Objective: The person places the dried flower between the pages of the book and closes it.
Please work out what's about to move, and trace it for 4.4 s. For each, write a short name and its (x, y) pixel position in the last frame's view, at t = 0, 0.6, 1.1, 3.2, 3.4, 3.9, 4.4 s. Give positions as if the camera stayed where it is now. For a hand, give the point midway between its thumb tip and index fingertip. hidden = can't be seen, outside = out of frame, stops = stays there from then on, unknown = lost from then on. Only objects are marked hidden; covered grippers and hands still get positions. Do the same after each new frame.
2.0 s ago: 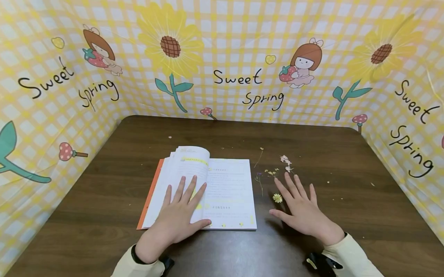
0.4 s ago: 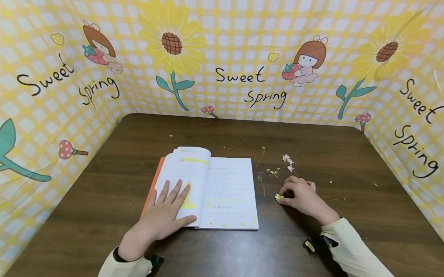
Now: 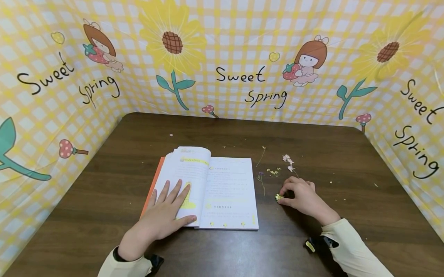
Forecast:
yellow dried daisy: (278, 198) (279, 196) (279, 191) (269, 198) stops
right hand: (270, 199) (271, 197) (270, 193) (262, 198) (261, 197) stops

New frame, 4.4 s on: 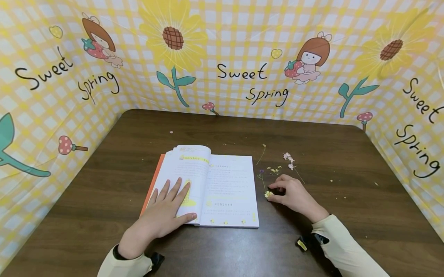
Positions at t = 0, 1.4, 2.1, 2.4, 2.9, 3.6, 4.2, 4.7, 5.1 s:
yellow dried daisy: (268, 195) (269, 197) (267, 193) (263, 189) (249, 185) (227, 182) (225, 184) stops
right hand: (260, 192) (262, 196) (259, 191) (256, 187) (243, 183) (221, 178) (219, 181) (222, 181) (227, 202)

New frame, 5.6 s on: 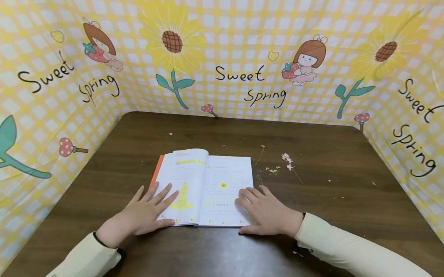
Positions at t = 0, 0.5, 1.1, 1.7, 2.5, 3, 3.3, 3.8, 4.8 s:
left hand: (172, 205) (172, 205) (172, 206) (173, 204) (169, 182) (178, 196) stops
right hand: (230, 214) (232, 215) (235, 212) (215, 209) (188, 231) (188, 233) (187, 231) (193, 221) (263, 175)

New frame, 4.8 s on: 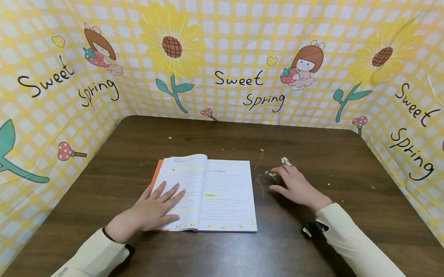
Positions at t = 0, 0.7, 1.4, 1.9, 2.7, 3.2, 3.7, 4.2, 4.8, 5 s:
pink dried flower sprig: (286, 162) (287, 166) (284, 166) (285, 162) (288, 155) (280, 155) (263, 161) (245, 169) (225, 179) (226, 179)
right hand: (263, 178) (285, 177) (289, 179) unknown

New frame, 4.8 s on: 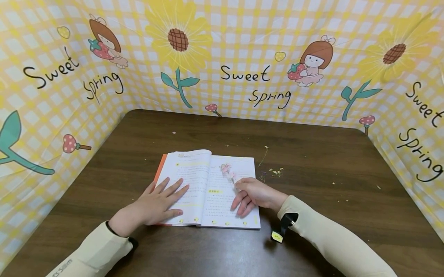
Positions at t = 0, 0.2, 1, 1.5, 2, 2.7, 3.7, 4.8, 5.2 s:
right hand: (228, 187) (227, 189) (233, 192) (234, 210) (234, 210) (240, 212) (203, 221) (196, 244) (218, 218)

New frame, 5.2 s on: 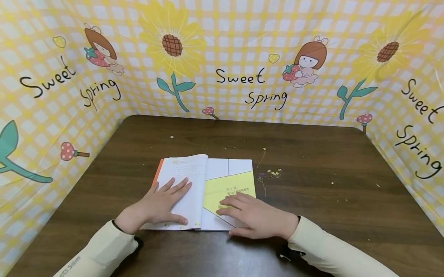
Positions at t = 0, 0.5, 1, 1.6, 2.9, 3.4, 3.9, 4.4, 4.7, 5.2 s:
purple dried flower sprig: (262, 180) (262, 180) (262, 180) (264, 180) (264, 175) (264, 171) (260, 171) (244, 175) (231, 179) (231, 184)
right hand: (216, 221) (242, 199) (258, 190) (265, 189) (265, 187) (261, 185) (256, 184) (239, 188) (228, 189) (223, 193)

